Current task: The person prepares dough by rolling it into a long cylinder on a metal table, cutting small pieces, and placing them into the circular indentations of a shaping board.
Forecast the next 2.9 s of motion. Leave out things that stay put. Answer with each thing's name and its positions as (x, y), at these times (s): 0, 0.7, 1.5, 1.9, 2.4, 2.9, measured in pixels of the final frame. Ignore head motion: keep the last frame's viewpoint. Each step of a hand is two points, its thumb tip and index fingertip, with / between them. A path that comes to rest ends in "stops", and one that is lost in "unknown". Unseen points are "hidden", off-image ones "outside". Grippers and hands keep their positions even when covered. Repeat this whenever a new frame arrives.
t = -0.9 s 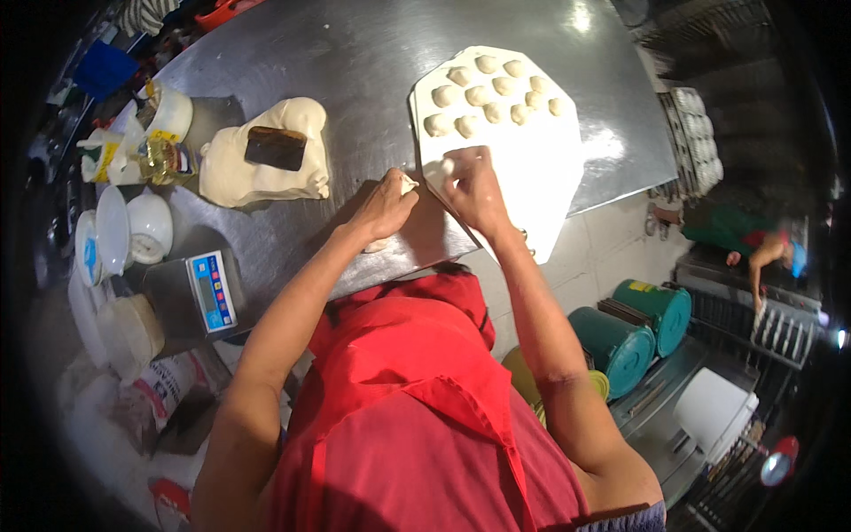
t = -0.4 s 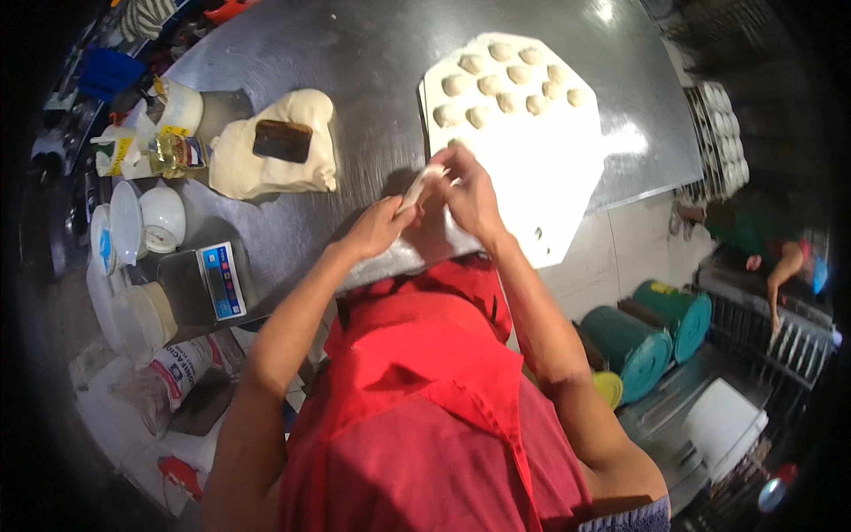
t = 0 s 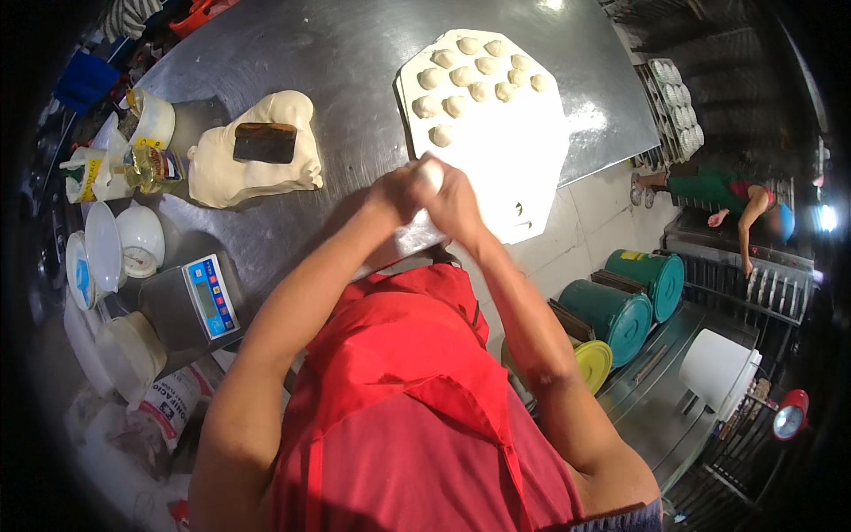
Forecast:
rolled dough strip: (403, 182) (411, 186) (414, 179) (429, 174) hidden hidden
small dough ball: (429, 176) (471, 135) stops
small dough ball: hidden hidden hidden hidden (468, 149) (492, 122)
left hand: (428, 191)/(417, 185) (415, 184)/(413, 167) (420, 188)/(410, 173) (436, 167)/(431, 151) (451, 176)/(442, 175) (456, 172)/(469, 149)
right hand: (408, 183)/(410, 175) (422, 175)/(421, 164) (481, 125)/(486, 116) (434, 167)/(435, 157) (449, 147)/(458, 154) (502, 121)/(502, 115)

